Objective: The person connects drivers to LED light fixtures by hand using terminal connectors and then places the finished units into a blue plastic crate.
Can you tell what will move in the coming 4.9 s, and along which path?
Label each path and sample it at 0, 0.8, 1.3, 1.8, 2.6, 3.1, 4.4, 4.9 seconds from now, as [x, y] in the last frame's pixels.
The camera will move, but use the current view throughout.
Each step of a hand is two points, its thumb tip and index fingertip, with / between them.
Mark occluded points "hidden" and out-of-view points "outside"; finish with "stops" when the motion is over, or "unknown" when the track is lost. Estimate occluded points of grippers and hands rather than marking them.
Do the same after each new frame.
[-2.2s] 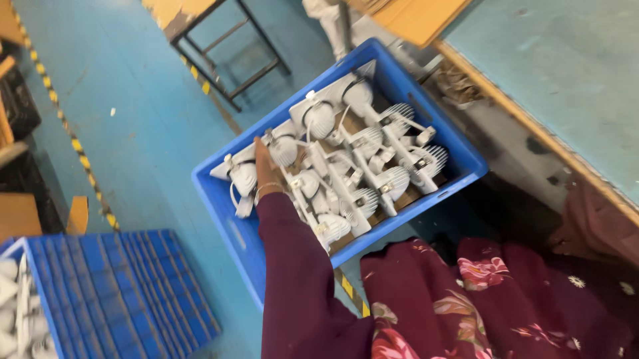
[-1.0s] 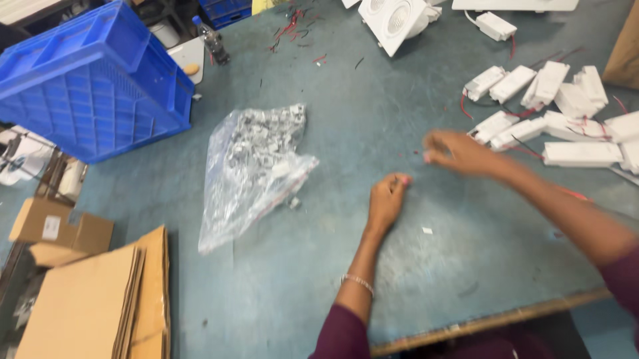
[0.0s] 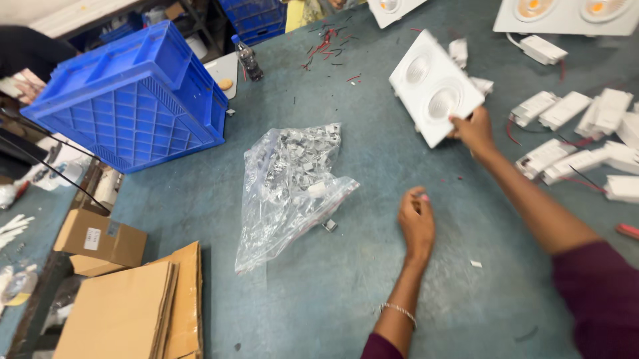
white twin LED light fixture: [436, 88] [564, 279] [598, 287] [581, 260] stops
white LED driver with wires: [479, 87] [494, 235] [513, 284] [516, 302] [568, 335] [535, 320] [436, 312] [436, 312]
white LED driver with wires: [458, 52] [476, 210] [465, 273] [522, 347] [512, 344] [506, 343] [510, 324] [510, 324]
left hand: [424, 197]/[422, 189] [489, 314]/[464, 281] [505, 325]/[479, 292] [503, 288]/[486, 285] outside/[577, 317] [579, 350]/[527, 322] [294, 227]/[288, 214] [292, 178]/[277, 166]
right hand: [450, 118]/[453, 107] [512, 333]/[550, 282] outside outside outside/[570, 350] outside/[553, 345] outside/[557, 335] [535, 351]/[549, 326]

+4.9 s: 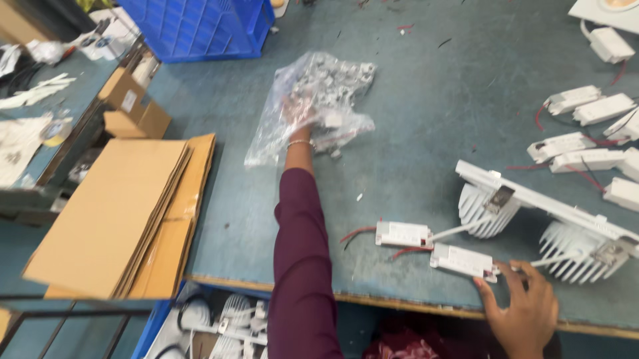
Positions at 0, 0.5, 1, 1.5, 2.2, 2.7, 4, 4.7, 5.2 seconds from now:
white LED driver with wires: [463, 261] [463, 261] [463, 261] [463, 261] [463, 261] [463, 261] [480, 270] [467, 266] [471, 267]
clear plastic bag of connectors: [312, 105] [316, 109] [320, 115] [323, 114] [321, 119] stops
small grey terminal connector: hidden hidden hidden hidden [417, 205] [417, 205] [508, 257] [490, 263] [493, 266]
small grey terminal connector: hidden hidden hidden hidden [401, 182] hidden [382, 180] stops
left hand: [316, 100]/[305, 84] [319, 98]/[315, 86] [322, 101]/[318, 94] [307, 108]/[300, 109] [412, 188]/[403, 182] [402, 163]/[402, 160] [492, 290]/[492, 255] [484, 285]/[476, 251] [483, 282]/[475, 250]
right hand: [478, 282]/[499, 265] [484, 279]/[507, 263] [480, 276]/[504, 263] [491, 279]/[515, 264] [495, 287]/[516, 273] [492, 285]/[513, 271] [511, 273]/[512, 251] [498, 276]/[494, 255] [498, 278]/[491, 257]

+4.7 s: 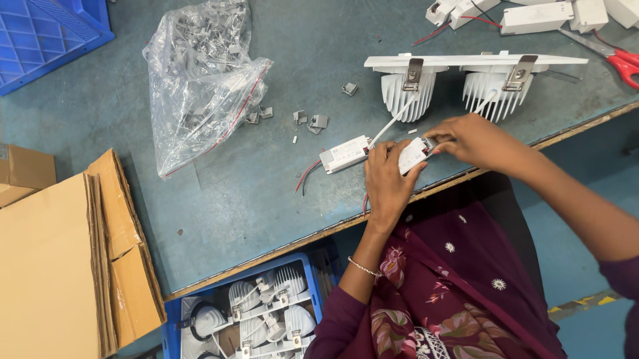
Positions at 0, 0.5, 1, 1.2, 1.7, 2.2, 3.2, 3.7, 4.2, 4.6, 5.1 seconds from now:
small grey terminal connector: [319, 121] [319, 121] [319, 121] [319, 121] [319, 121] [319, 121] [325, 111] [352, 127] [353, 141] [357, 128] [370, 133]
left hand: [426, 167]/[408, 140] [424, 165]/[406, 140] [424, 167]/[407, 140] [424, 169]/[408, 144] [422, 169]/[416, 144] [424, 171]/[414, 145] [328, 125]/[319, 110] [353, 141]/[341, 123] [353, 148]/[353, 146] [348, 145]/[342, 139] [357, 162]/[340, 143]
right hand: [436, 151]/[426, 134] [436, 154]/[424, 138] [437, 155]/[435, 151] [433, 162]/[428, 144] [429, 166]/[418, 153] [431, 168]/[416, 150] [402, 159]/[402, 144] [353, 133]/[353, 134] [359, 150]/[357, 134] [358, 145]/[355, 124] [378, 144]/[371, 130]

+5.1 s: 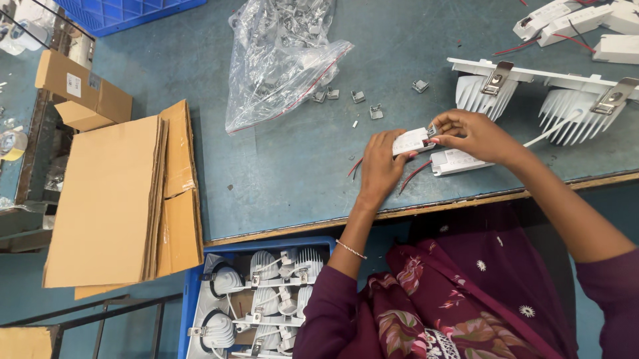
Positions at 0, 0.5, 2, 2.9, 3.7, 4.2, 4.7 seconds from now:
left hand: [414, 153]/[402, 132] [413, 152]/[398, 132] [407, 150]/[400, 128] [401, 137]/[396, 128] [417, 154]/[414, 140] [410, 154]/[412, 138] [406, 152]/[406, 133]
right hand: [437, 142]/[433, 128] [432, 144]/[428, 127] [425, 144]/[415, 131] [420, 148]/[411, 125] [424, 141]/[414, 134] [427, 145]/[416, 132] [425, 147]/[416, 125]

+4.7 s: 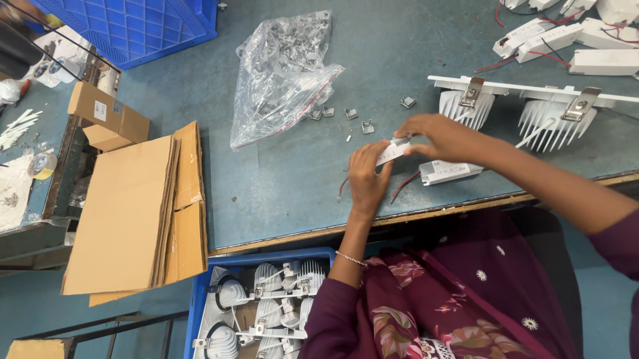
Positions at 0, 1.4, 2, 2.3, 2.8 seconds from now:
white LED driver with wires: [392, 152] [383, 136] [392, 141] [394, 138] [388, 154]
left hand: [389, 161]/[387, 143] [381, 156]/[364, 132] [404, 149]/[397, 137] [405, 144]/[398, 133] [397, 135]/[395, 135]

